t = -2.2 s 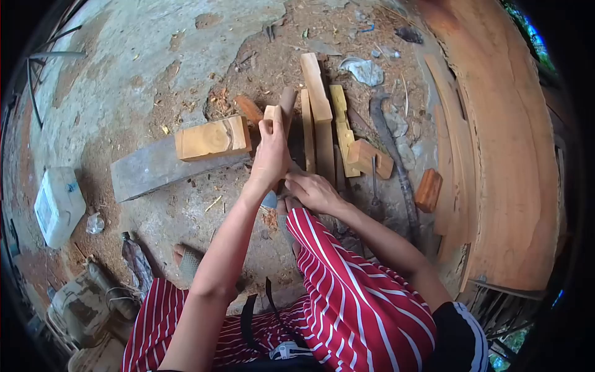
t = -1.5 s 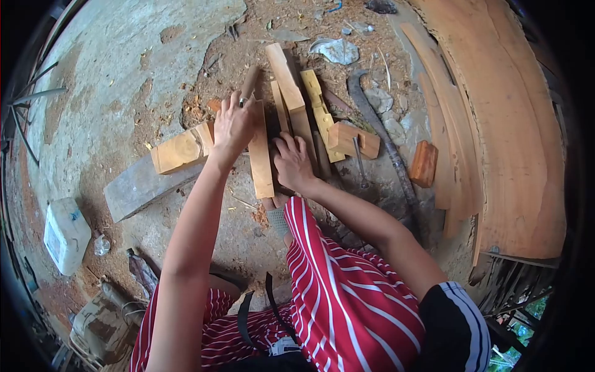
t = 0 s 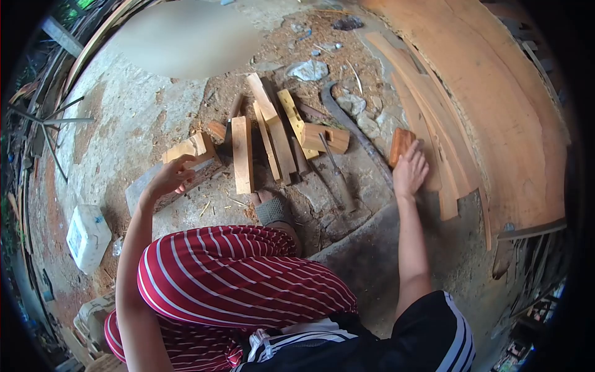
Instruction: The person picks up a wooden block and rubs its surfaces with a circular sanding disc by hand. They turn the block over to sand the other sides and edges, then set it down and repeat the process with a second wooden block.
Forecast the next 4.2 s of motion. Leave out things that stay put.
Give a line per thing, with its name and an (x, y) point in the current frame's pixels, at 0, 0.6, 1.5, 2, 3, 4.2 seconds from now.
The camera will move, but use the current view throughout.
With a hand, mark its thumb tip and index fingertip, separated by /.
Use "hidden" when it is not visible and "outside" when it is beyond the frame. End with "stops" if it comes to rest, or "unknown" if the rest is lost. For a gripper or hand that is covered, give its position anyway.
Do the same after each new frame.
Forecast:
yellow wooden block with drilled holes: (297, 122) (297, 122) (298, 126) (292, 107) (179, 181) (182, 176)
circular sanding disc: hidden hidden hidden hidden (168, 173) (170, 124)
left hand: (194, 171)/(195, 160) (194, 190)/(196, 179) (204, 195)/(205, 188) (215, 176)/(214, 169) (172, 179)/(182, 179) (168, 179)/(187, 168)
right hand: (401, 157)/(420, 140) (321, 144)/(338, 114) (293, 117)/(296, 105) (286, 101)/(288, 93) (172, 170)/(164, 171) (177, 125)/(169, 125)

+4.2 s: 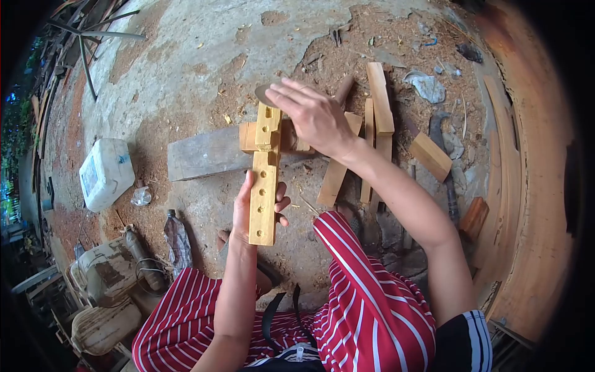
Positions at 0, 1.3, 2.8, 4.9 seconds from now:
yellow wooden block with drilled holes: (265, 169) (254, 174) (257, 165) (266, 157)
circular sanding disc: (274, 95) (265, 108) (245, 205) (245, 214)
left hand: (246, 172)/(279, 165) (246, 173)/(262, 170) (235, 180)/(257, 180) (229, 203)/(246, 187)
right hand: (286, 102)/(272, 95) (269, 124)/(256, 118) (255, 219)/(243, 213) (255, 228)/(249, 219)

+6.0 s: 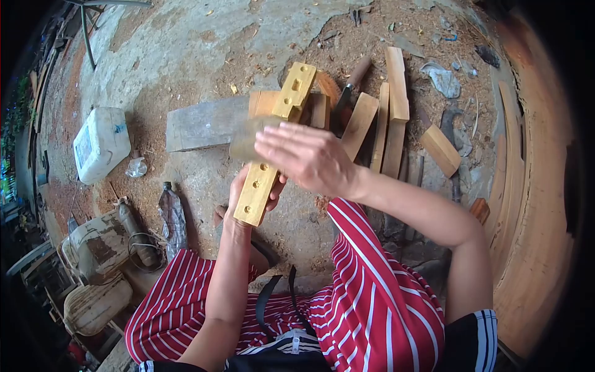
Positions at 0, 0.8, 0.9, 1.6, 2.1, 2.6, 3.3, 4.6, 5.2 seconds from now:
yellow wooden block with drilled holes: (275, 141) (273, 146) (275, 141) (280, 140) (278, 144) (278, 137) (271, 134) (270, 138) (269, 130)
circular sanding disc: (257, 139) (292, 73) (284, 88) (279, 92) (282, 113) (306, 50) (254, 184) (297, 60) (297, 46)
left hand: (250, 162)/(277, 151) (254, 156)/(280, 151) (254, 159)/(276, 154) (271, 161)/(280, 150) (278, 168)/(280, 150) (259, 150)/(294, 144) (235, 162)/(252, 155) (248, 154)/(275, 147) (249, 152)/(279, 139)
right hand: (270, 160)/(262, 151) (301, 91)/(298, 86) (296, 101)/(293, 102) (295, 101)/(293, 108) (290, 130)/(285, 119) (324, 59)/(315, 50) (269, 191)/(261, 178) (309, 74)/(297, 66) (318, 58)/(312, 52)

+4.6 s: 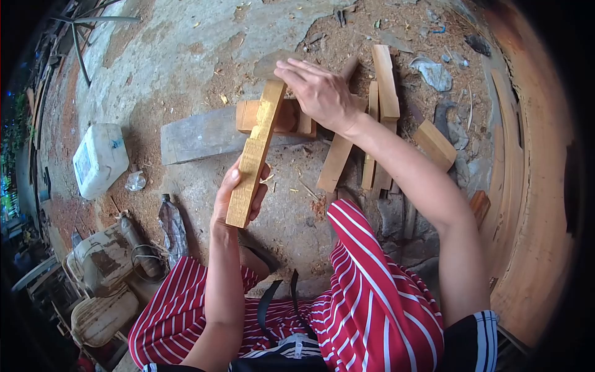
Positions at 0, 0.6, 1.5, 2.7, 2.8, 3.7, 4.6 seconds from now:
yellow wooden block with drilled holes: (257, 147) (255, 139) (255, 134) (217, 146) (209, 151) (180, 161) (187, 150)
circular sanding disc: (278, 68) (275, 55) (243, 132) (238, 106) (235, 96) (167, 160) (171, 152)
left hand: (235, 165)/(263, 155) (237, 162)/(267, 147) (238, 153)/(260, 157) (202, 157)/(232, 158) (195, 166)/(227, 163) (164, 163)/(186, 171) (170, 157)/(185, 156)
right hand: (292, 80)/(279, 73) (297, 64)/(291, 58) (258, 145)/(247, 135) (250, 116)/(251, 103) (245, 110)/(250, 92) (178, 179)/(164, 162) (184, 167)/(171, 157)

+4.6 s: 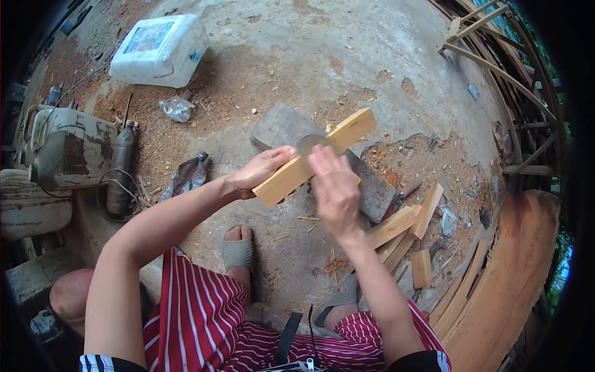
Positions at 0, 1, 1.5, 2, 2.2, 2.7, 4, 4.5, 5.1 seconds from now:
yellow wooden block with drilled holes: (314, 158) (311, 132) (308, 132) (305, 135) (308, 133) (305, 133) (313, 147) (319, 144) (320, 147)
circular sanding disc: (315, 153) (373, 110) (347, 97) (325, 118) (287, 147) (358, 96) (347, 118) (362, 110) (372, 114)
left hand: (294, 148)/(301, 157) (286, 128)/(307, 143) (281, 136)/(297, 147) (281, 135)/(298, 144) (276, 144)/(290, 152) (276, 126)/(295, 148) (286, 150)/(298, 166) (287, 178)/(300, 139) (299, 184)/(290, 167)
right hand: (316, 176)/(311, 155) (371, 128)/(374, 115) (344, 113)/(345, 99) (324, 134)/(321, 117) (299, 164)/(289, 147) (357, 111)/(354, 99) (354, 136)/(349, 123) (365, 133)/(365, 114) (366, 130)/(367, 113)

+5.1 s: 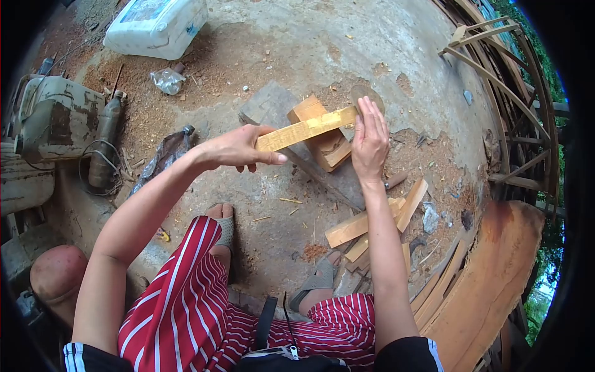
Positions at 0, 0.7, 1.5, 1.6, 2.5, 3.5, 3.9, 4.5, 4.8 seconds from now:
yellow wooden block with drilled holes: (311, 127) (297, 135) (301, 136) (299, 137) (298, 121) (298, 124) (299, 126) (264, 93) (265, 94)
circular sanding disc: (366, 101) (360, 112) (246, 167) (266, 160) (319, 102) (261, 136) (327, 113) (337, 125) (319, 108)
short thick notched wooden block: (321, 137) (321, 137) (321, 137) (321, 137) (321, 137) (321, 137) (321, 137) (311, 129) (294, 119)
left hand: (287, 162)/(278, 145) (273, 129)/(283, 147) (267, 135)/(278, 152) (266, 136)/(271, 148) (274, 152)/(274, 140) (252, 125)/(267, 138) (254, 133)/(266, 140) (220, 119)/(235, 125) (219, 119)/(234, 124)
right hand: (359, 117)/(361, 100) (355, 126)/(358, 108) (261, 185)/(246, 159) (269, 178)/(256, 155) (317, 117)/(318, 97) (264, 160)/(256, 133) (319, 128)/(322, 106) (330, 138)/(339, 119) (316, 124)/(319, 105)

